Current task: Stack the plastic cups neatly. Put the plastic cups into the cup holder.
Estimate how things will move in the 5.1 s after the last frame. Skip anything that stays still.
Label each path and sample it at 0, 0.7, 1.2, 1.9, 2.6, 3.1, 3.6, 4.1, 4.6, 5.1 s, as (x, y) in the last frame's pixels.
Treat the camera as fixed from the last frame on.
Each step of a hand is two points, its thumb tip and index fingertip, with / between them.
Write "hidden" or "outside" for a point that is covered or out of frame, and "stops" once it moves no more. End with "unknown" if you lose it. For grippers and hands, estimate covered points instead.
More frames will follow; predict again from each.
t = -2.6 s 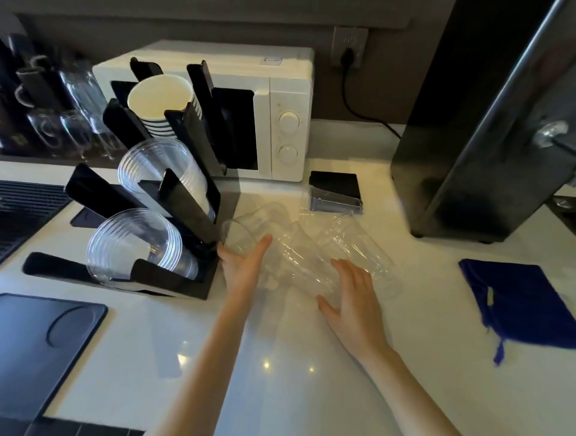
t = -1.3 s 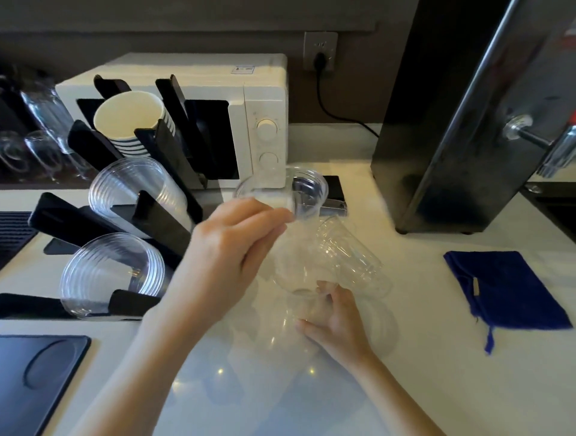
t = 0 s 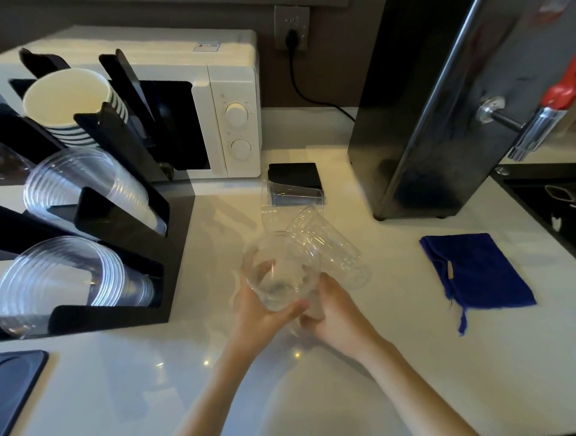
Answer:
clear plastic cup: (282, 272) (283, 272) (275, 264) (252, 250) (261, 248) (258, 248) (257, 248) (221, 232) outside outside
clear plastic cup: (285, 287) (282, 280) (273, 271) (250, 255) (258, 253) (256, 254) (254, 254) (217, 242) outside outside
clear plastic cup: (328, 245) (348, 205) (288, 227) (253, 242) (261, 241) (259, 241) (257, 241) (216, 221) outside outside
clear plastic cup: (292, 195) (292, 195) (292, 195) (292, 195) (293, 154) (260, 234) (259, 235) (221, 210) outside outside
left hand: (310, 306)/(262, 245) (307, 309)/(271, 257) (303, 293)/(273, 250) (273, 279)/(245, 245) (280, 274)/(241, 237) (280, 274)/(242, 238) (280, 274)/(242, 237) (255, 234)/(148, 153) (29, 208)/outside outside
right hand: (297, 310)/(294, 272) (333, 211)/(360, 186) (285, 250)/(296, 211) (283, 214)/(291, 169) (298, 149)/(325, 123) (288, 230)/(285, 212) (283, 223)/(285, 208) (265, 173)/(244, 168) outside outside

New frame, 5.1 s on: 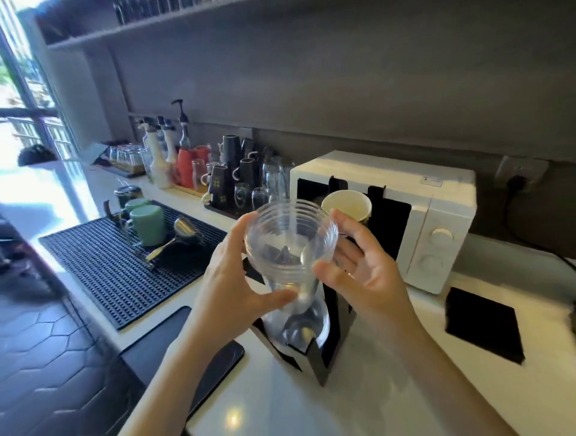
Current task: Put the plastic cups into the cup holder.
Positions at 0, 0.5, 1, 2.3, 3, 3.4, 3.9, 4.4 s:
clear plastic cup: (291, 256) (290, 292) (294, 310) (295, 312) (297, 312) (299, 310) (294, 310) (294, 311)
clear plastic cup: (291, 263) (290, 296) (294, 314) (295, 316) (297, 315) (299, 313) (294, 313) (293, 315)
clear plastic cup: (291, 250) (290, 288) (294, 308) (295, 309) (298, 309) (299, 307) (295, 307) (294, 309)
clear plastic cup: (291, 244) (290, 283) (294, 305) (296, 307) (298, 306) (299, 304) (295, 304) (294, 306)
left hand: (303, 298)/(265, 211) (284, 330)/(270, 249) (290, 355)/(281, 265) (282, 349)/(284, 271) (282, 340)/(285, 271) (280, 338)/(283, 271) (276, 341)/(279, 271) (278, 347)/(279, 274)
right hand: (315, 271)/(327, 212) (332, 298)/(320, 266) (337, 320)/(321, 294) (343, 337)/(322, 327) (343, 333)/(325, 323) (342, 331)/(325, 322) (340, 334)/(323, 330) (338, 331)/(327, 333)

